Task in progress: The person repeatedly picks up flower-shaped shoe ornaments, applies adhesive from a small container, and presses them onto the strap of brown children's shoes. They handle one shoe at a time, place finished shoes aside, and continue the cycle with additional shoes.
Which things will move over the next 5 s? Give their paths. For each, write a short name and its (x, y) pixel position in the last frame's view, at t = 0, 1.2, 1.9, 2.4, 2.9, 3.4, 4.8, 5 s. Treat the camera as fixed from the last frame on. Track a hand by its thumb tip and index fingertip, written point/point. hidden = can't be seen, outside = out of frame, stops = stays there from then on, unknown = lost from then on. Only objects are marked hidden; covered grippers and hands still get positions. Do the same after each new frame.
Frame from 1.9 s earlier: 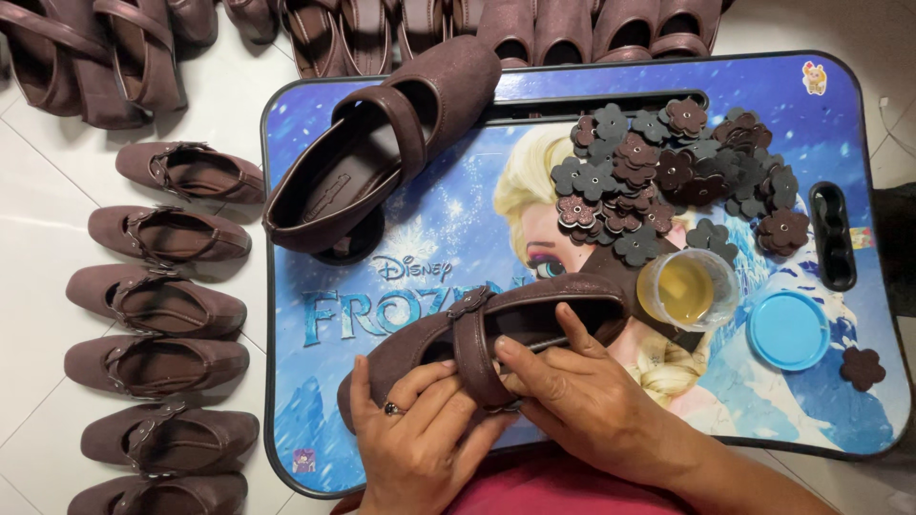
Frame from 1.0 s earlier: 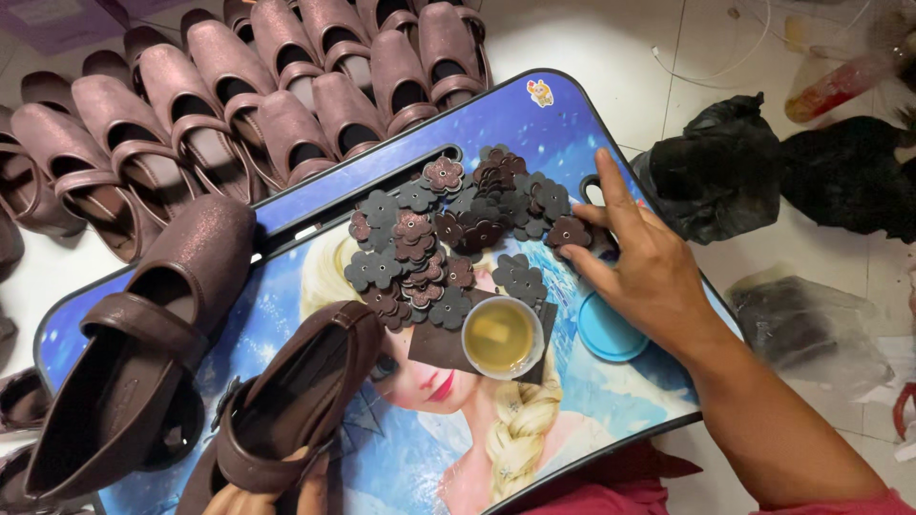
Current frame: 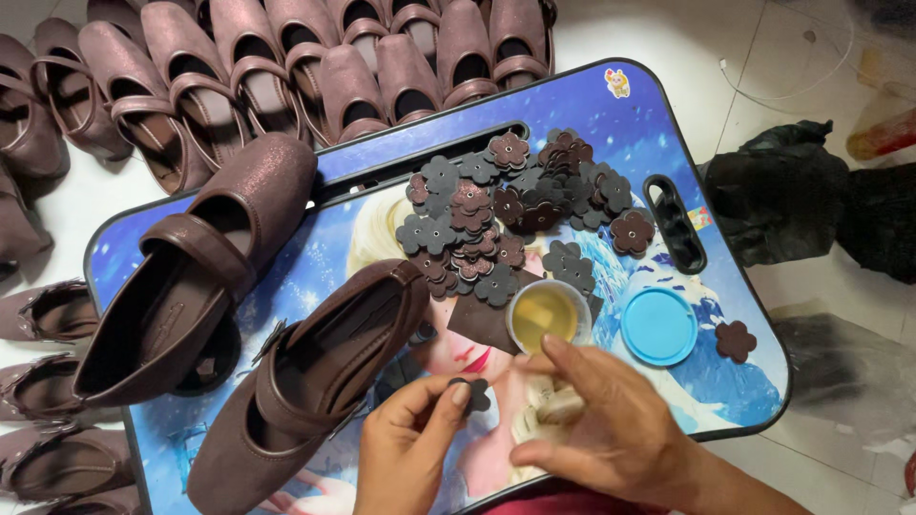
brown flower ornament with gray back: (469, 395) (470, 380) (465, 413) (457, 413) (457, 415) (463, 413) (382, 462) (319, 443)
left hand: (462, 390)/(475, 380) (446, 393)/(445, 347) (437, 419)/(431, 361) (424, 419)/(424, 364) (421, 421)/(422, 369) (430, 413)/(429, 368) (330, 474)/(356, 456) (213, 501)/(214, 447)
right hand: (521, 443)/(548, 344) (535, 451)/(528, 406) (500, 428)/(464, 401) (497, 444)/(461, 414) (523, 413)/(495, 386) (519, 387)/(547, 358) (394, 473)/(359, 427) (331, 452)/(271, 393)

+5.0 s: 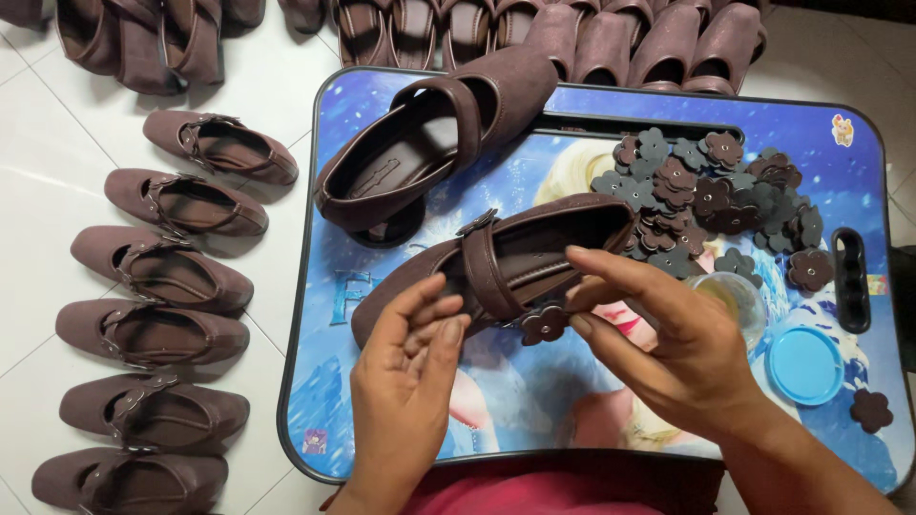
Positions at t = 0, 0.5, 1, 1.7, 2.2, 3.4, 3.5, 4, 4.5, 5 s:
brown flower ornament with gray back: (542, 325) (501, 309) (501, 310) (500, 302) (500, 304) (493, 295) stops
brown flower ornament with gray back: (810, 269) (810, 269) (810, 269) (810, 269) (810, 269) (818, 276) (815, 290) (816, 294) (590, 362) (581, 358)
left hand: (454, 331)/(446, 292) (474, 308)/(452, 244) (487, 314)/(453, 243) (487, 308)/(455, 242) (494, 326)/(457, 252) (496, 328)/(445, 265) (539, 355)/(511, 302) (635, 369)/(631, 343) (628, 355)/(625, 336) (615, 350)/(613, 324)
right hand: (582, 331)/(578, 254) (525, 307)/(497, 231) (521, 308)/(496, 231) (507, 296)/(510, 186) (521, 322)/(512, 193) (868, 284)/outside (870, 291)/outside (871, 303)/outside (717, 370)/(764, 309) (709, 358)/(745, 309)

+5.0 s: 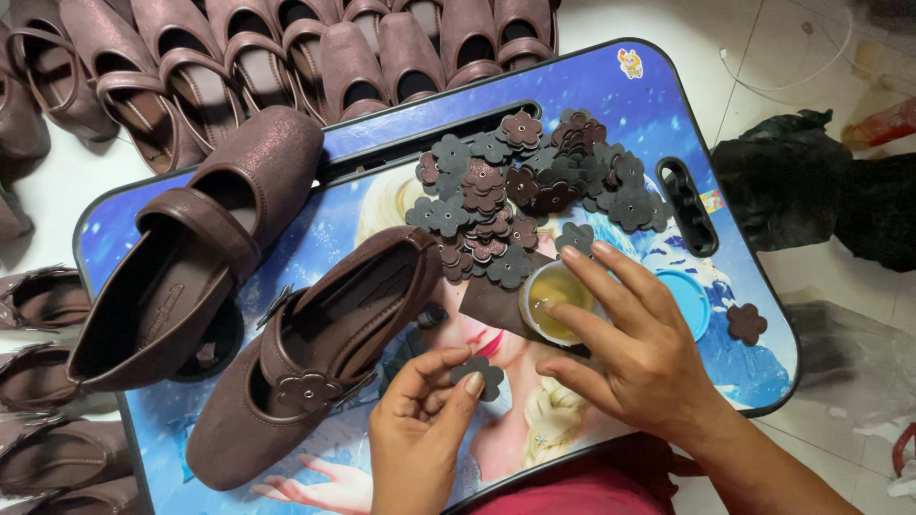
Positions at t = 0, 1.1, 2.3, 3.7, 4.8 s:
brown strap shoe: (315, 358) (315, 358) (315, 358) (308, 385) (311, 384)
brown flower ornament with gray back: (477, 378) (500, 388) (491, 419) (327, 425) (319, 432)
left hand: (472, 383)/(465, 353) (478, 410)/(460, 345) (455, 432)/(445, 360) (239, 452)/(212, 368) (255, 444)/(215, 366)
right hand: (543, 369)/(557, 305) (528, 421)/(497, 389) (513, 414)/(493, 396) (362, 400)/(297, 283) (345, 419)/(296, 296)

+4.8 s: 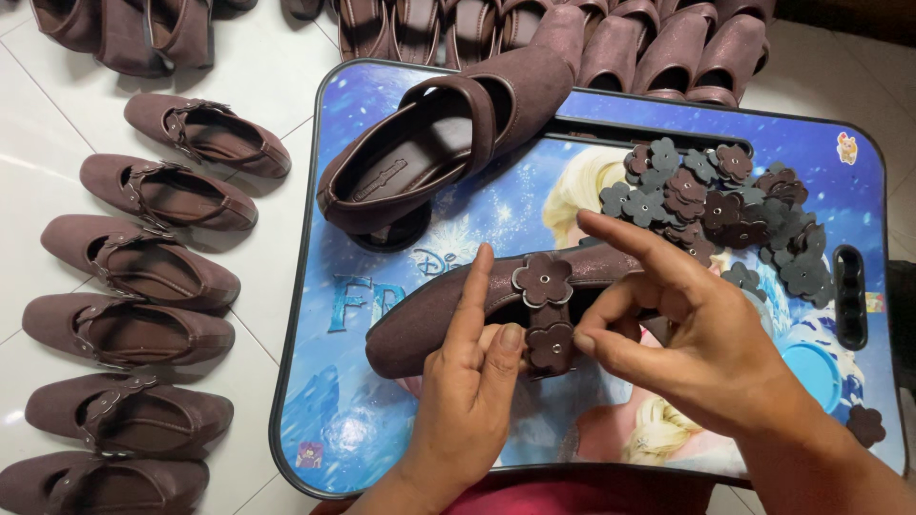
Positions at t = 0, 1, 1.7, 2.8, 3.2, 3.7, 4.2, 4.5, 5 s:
brown strap shoe: (508, 308) (506, 314) (506, 313) (511, 310) (521, 301) (523, 311) (529, 349) (520, 353) (521, 352)
brown flower ornament with gray back: (551, 348) (554, 347) (549, 340) (551, 339) (548, 315) (552, 318) (543, 333) (532, 336) (531, 325)
left hand: (516, 331)/(472, 253) (528, 337)/(478, 256) (540, 342)/(485, 254) (542, 333)/(505, 261) (553, 319)/(500, 240) (558, 322)/(502, 249) (507, 342)/(452, 246) (531, 388)/(460, 284) (537, 389)/(503, 290)
right hand: (590, 345)/(587, 223) (587, 351)/(609, 240) (584, 340)/(603, 229) (587, 365)/(630, 235) (547, 383)/(604, 256) (554, 397)/(615, 253) (603, 366)/(696, 271) (554, 378)/(537, 335) (575, 367)/(640, 289)

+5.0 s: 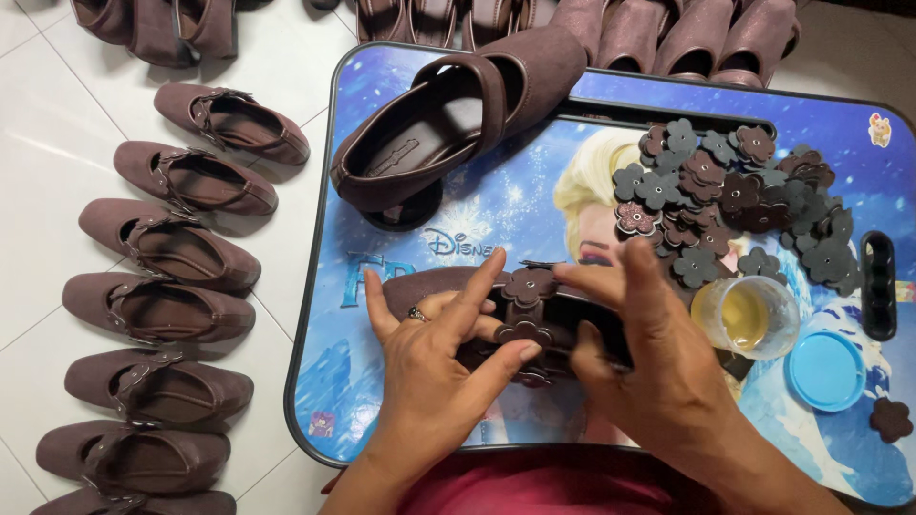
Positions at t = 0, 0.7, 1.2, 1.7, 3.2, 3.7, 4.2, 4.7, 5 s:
brown strap shoe: (522, 322) (523, 323) (523, 320) (509, 304) (70, 246) (175, 218) (195, 201) (200, 202) (207, 210)
brown flower ornament with gray back: (530, 365) (514, 354) hidden hidden hidden hidden hidden hidden hidden
brown flower ornament with gray back: (528, 288) (527, 301) hidden hidden (57, 242) (167, 213) (192, 200) (187, 197) (202, 206)
left hand: (535, 353)/(502, 254) (528, 360)/(488, 247) (538, 336)/(503, 237) (563, 280)/(548, 180) (208, 352)/(200, 291) (230, 217)/(209, 207) (239, 226)/(155, 244) (243, 218)/(148, 241) (250, 219)/(157, 249)
right hand: (573, 331)/(631, 243) (542, 385)/(607, 262) (544, 334)/(529, 278) (583, 451)/(561, 417) (504, 513)/(677, 398) (556, 402)/(701, 270) (552, 355)/(682, 246) (554, 367)/(677, 253) (577, 377)/(681, 276)

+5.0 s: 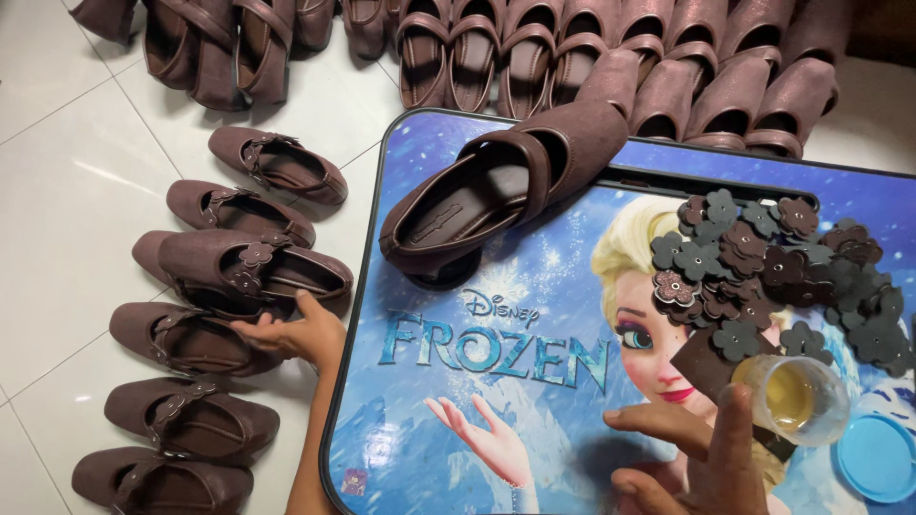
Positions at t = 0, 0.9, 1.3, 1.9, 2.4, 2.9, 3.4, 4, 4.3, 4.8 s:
brown strap shoe: (504, 186) (554, 249) (574, 258) stops
brown flower ornament with gray back: (249, 266) (265, 276) stops
brown flower ornament with gray back: hidden hidden hidden (749, 334) (693, 435) (691, 463) (686, 462) (669, 443) (673, 448) (666, 466)
left hand: (294, 282)/(205, 311) (545, 313)/(554, 280) (694, 372)/(718, 344) (728, 339)/(743, 312) (676, 439)/(679, 388) (668, 468)/(661, 391) (662, 464)/(649, 388) (648, 450)/(634, 371) (648, 448)/(634, 372) (640, 458)/(633, 380)
right hand: (623, 483)/(741, 396) (790, 469)/(847, 424) (789, 471)/(844, 435) outside (771, 494)/(765, 456) (752, 503)/(757, 472) outside/(739, 492) (724, 513)/(727, 475) (712, 509)/(713, 477) (733, 476)/(779, 455)

